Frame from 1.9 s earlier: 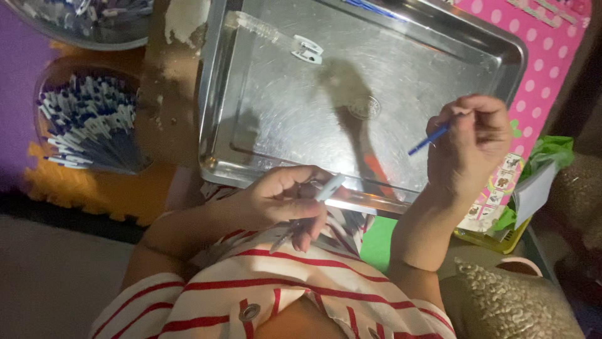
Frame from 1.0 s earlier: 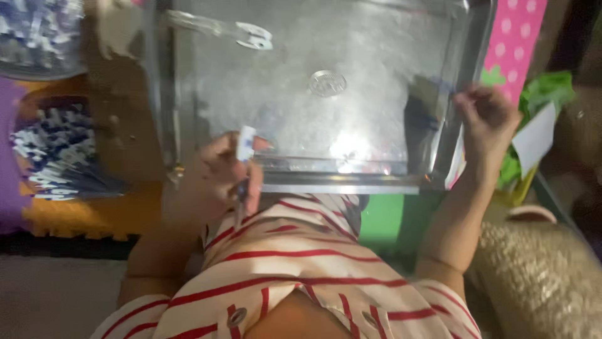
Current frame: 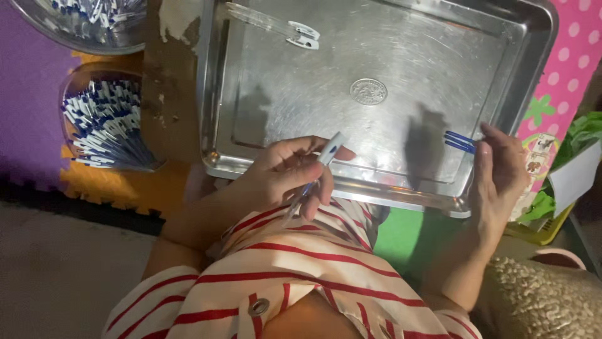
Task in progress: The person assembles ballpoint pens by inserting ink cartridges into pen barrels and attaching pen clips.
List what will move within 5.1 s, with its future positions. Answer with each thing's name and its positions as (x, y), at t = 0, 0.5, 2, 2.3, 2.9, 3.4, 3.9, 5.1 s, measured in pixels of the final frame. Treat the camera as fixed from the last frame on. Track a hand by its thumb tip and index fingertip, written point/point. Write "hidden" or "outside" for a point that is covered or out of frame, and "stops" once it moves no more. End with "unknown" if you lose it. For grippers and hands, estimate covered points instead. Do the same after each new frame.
clear pen barrel with white clip: (314, 175) (317, 178) (258, 89) (258, 82) (261, 84) (272, 89) (256, 81) (273, 25)
blue ink cartridge: (306, 190) (305, 195) (350, 124) (385, 96) outside stops
left hand: (323, 167)/(349, 159) (321, 174)/(347, 154) (258, 78)/(254, 72) (243, 70)/(246, 64) (243, 70)/(250, 66) (256, 77)/(261, 70) (241, 71)/(248, 67) (17, 86)/(10, 77)
right hand: (484, 143)/(483, 127) (348, 155)/(340, 126) (370, 131)/(375, 121) (417, 99)/(415, 96) outside (324, 126)/(328, 119) (511, 39)/(517, 33) (284, 39)/(287, 30)

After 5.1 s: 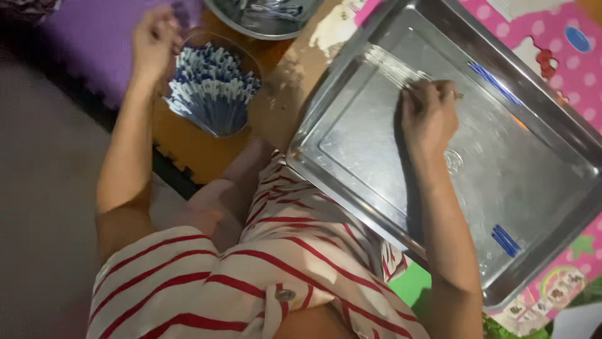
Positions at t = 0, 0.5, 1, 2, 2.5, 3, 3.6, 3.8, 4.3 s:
clear pen barrel with white clip: hidden hidden hidden hidden (439, 203) (431, 213) (434, 221) (431, 221) (429, 216)
blue pen plunger: hidden hidden hidden hidden (486, 169) (478, 184) (471, 217) (473, 221) (472, 199)
left hand: (175, 27)/(174, 19) (241, 116)/(226, 108) (275, 112)/(261, 101) (241, 52)/(254, 61) (437, 216)/(450, 197) (424, 226)/(437, 207) (418, 224)/(436, 211) (418, 220)/(439, 211) (416, 223)/(434, 216)
right hand: (405, 93)/(411, 87) (569, 208)/(576, 198) outside (578, 282)/(573, 282) (446, 228)/(452, 211) (439, 222)/(455, 197) (432, 223)/(440, 210) (436, 225)/(440, 210) (488, 234)/(471, 195)

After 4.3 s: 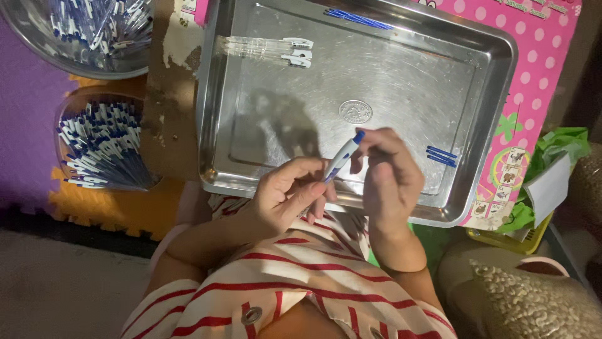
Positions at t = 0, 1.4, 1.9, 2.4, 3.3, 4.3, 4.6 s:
clear pen barrel with white clip: (331, 173) (325, 194) (323, 217) (319, 219) (320, 196) (323, 181) (319, 191)
blue pen plunger: (359, 137) (364, 163) (339, 174) (324, 180) (333, 174) (327, 164) (325, 162)
blue ink cartridge: hidden (312, 206) (318, 233) (318, 232) hidden hidden hidden
left hand: (322, 186)/(336, 171) (324, 198)/(342, 200) (322, 219)/(334, 216) (312, 217)/(312, 220) (321, 207)/(325, 184) (319, 169)/(336, 151) (321, 186)/(328, 176)
right hand: (380, 167)/(359, 134) (356, 168)/(352, 158) (336, 181)/(333, 170) (317, 187)/(316, 177) (321, 193)/(314, 177) (325, 190)/(318, 163) (324, 196)/(309, 175)

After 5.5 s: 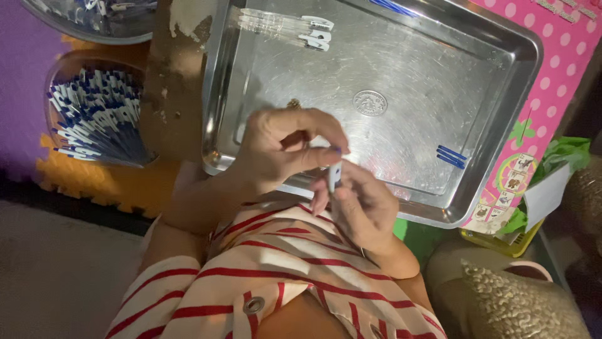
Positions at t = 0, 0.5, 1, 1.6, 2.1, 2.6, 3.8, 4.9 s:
clear pen barrel with white clip: (334, 179) (336, 171) (328, 157) (339, 155) (352, 169) (354, 180) (340, 177) (333, 174)
blue pen plunger: (336, 150) (366, 135) (356, 124) (365, 117) (391, 129) (401, 140) (367, 140) (349, 134)
blue ink cartridge: hidden (331, 177) (332, 172) (332, 167) (339, 183) (342, 192) (330, 193) hidden
thin metal needle: (526, 123) (526, 123) (526, 123) (526, 123) hidden hidden (361, 181) (353, 177)
left hand: (340, 167)/(347, 144) (350, 185)/(351, 162) (331, 162)/(340, 149) (339, 150)/(352, 141) (347, 165)/(367, 155) (351, 172)/(377, 162) (337, 175)/(354, 166) (331, 174)/(342, 162)
right hand: (334, 191)/(324, 159) (356, 178)/(356, 153) (462, 178)/(462, 173) (542, 153)/(542, 150) (535, 123)/(539, 125) (394, 219)/(401, 218) (357, 221)/(364, 203) (354, 211)/(358, 201)

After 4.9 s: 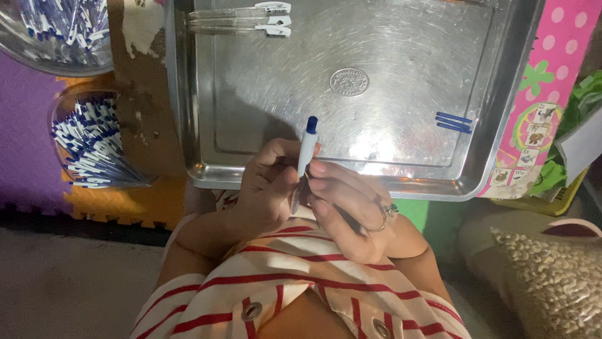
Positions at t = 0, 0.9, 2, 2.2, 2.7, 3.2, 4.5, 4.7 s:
clear pen barrel with white clip: (302, 171) (300, 167) (316, 177) (314, 180) (325, 180) (325, 183) (317, 173) (315, 169)
blue pen plunger: (311, 125) (307, 122) (347, 131) (354, 135) (382, 134) (382, 140) (525, 49) (495, 54)
blue ink cartridge: hidden hidden (304, 187) (302, 192) hidden hidden (369, 94) (386, 110)
thin metal needle: (309, 176) (306, 174) hidden hidden hidden hidden (581, 28) hidden
left hand: (297, 173)/(312, 156) (294, 170)/(310, 152) (305, 167)/(323, 175) (310, 166)/(323, 178) (323, 182)/(337, 182) (324, 196)/(345, 184) (319, 184)/(345, 173) (322, 176)/(343, 161)
right hand: (323, 208)/(318, 200) (318, 201)/(310, 199) (389, 130)/(361, 107) (348, 142)/(340, 132) (380, 132)/(376, 133) (374, 144)/(374, 139) (549, 41)/(540, 37) (514, 48)/(510, 42)

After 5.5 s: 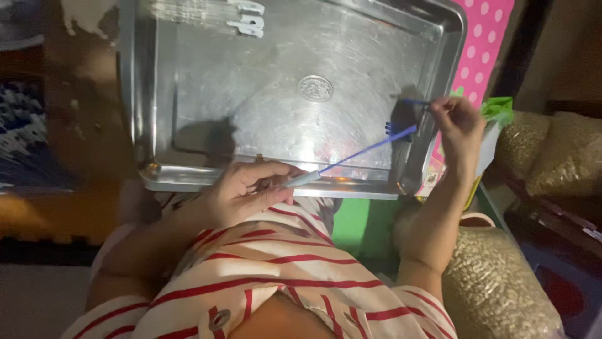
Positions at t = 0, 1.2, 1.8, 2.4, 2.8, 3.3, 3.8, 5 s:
clear pen barrel with white clip: (280, 186) (274, 186) (270, 188) (284, 127) (275, 135) (252, 107) (255, 107) (217, 47)
blue pen plunger: (419, 103) (405, 121) stops
blue ink cartridge: (368, 150) hidden outside stops
left hand: (288, 193)/(305, 178) (286, 194)/(304, 174) (280, 194)/(301, 177) (236, 155)/(286, 120) (281, 138)/(288, 139) (260, 109)/(266, 94) (261, 112)/(270, 107) (138, 100)/(72, 68)
right hand: (432, 102)/(435, 103) (417, 103)/(420, 111) outside (335, 128)/(330, 124) (308, 119)/(289, 109) (310, 134)/(300, 128) (439, 16)/(436, 9) (242, 46)/(232, 42)

